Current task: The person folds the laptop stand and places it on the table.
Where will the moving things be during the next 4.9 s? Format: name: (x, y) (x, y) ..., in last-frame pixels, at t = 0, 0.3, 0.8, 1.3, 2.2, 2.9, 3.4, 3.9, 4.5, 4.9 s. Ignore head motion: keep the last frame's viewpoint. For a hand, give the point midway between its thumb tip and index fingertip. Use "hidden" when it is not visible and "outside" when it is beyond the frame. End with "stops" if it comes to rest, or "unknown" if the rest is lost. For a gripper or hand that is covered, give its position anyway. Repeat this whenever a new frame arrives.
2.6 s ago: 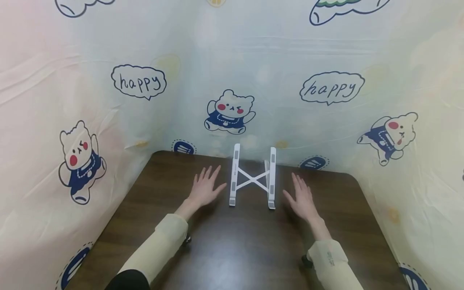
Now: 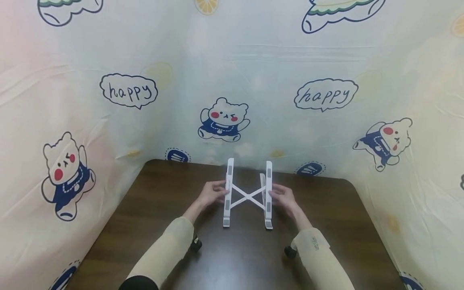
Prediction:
left hand: (220, 187) (220, 187) (219, 186) (219, 186) (222, 187) (223, 187) (223, 188) (224, 188) (226, 188) (231, 189)
right hand: (263, 189) (263, 189) (263, 190) (262, 191) (261, 191) (260, 191) (258, 191) (258, 190) (255, 190) (253, 190)

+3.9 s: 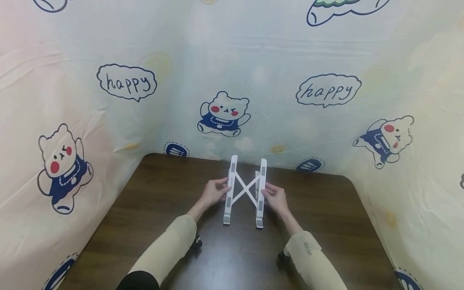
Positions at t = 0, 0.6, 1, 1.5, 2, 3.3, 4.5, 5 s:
left hand: (223, 183) (225, 184) (230, 184) (232, 185) (233, 186) (236, 186) (231, 196) (232, 205)
right hand: (257, 186) (255, 186) (252, 186) (250, 186) (247, 186) (245, 186) (255, 168) (251, 169)

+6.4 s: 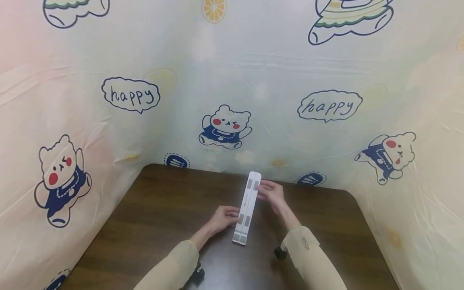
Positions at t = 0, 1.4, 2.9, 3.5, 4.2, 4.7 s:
left hand: (234, 217) (230, 210) (226, 208) (219, 216) (215, 218) (214, 219)
right hand: (251, 185) (258, 191) (263, 191) (269, 186) stops

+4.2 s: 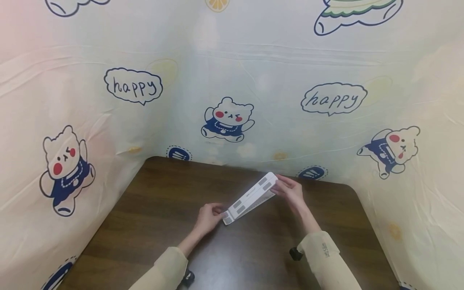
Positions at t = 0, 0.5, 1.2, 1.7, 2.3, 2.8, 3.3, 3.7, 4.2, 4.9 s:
left hand: (217, 211) (216, 212) (213, 208) (212, 206) (210, 202) (210, 198) (211, 196) (212, 197) stops
right hand: (270, 179) (270, 180) (271, 183) (272, 184) (272, 187) (272, 189) (273, 192) (273, 192) (279, 195) (276, 204)

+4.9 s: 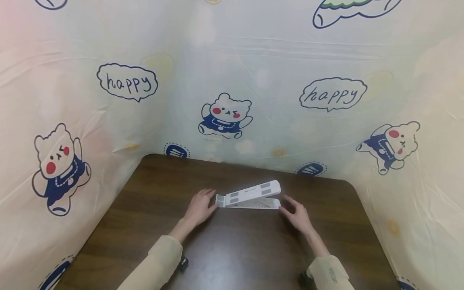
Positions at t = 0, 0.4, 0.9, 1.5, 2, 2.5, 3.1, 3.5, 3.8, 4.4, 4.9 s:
right hand: (275, 201) (272, 203) (269, 203) (270, 205) (271, 208) (271, 209) (272, 213) stops

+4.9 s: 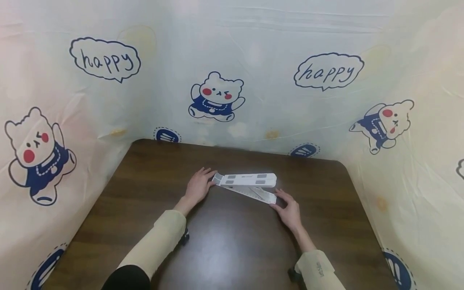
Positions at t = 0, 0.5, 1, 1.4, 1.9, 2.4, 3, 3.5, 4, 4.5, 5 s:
left hand: (209, 177) (209, 176) (210, 173) (210, 174) (216, 183) (227, 186) (230, 185) (231, 185) stops
right hand: (266, 199) (265, 200) (264, 206) (264, 205) (269, 193) (266, 186) (263, 188) (262, 189) (258, 191) (255, 190) (251, 192)

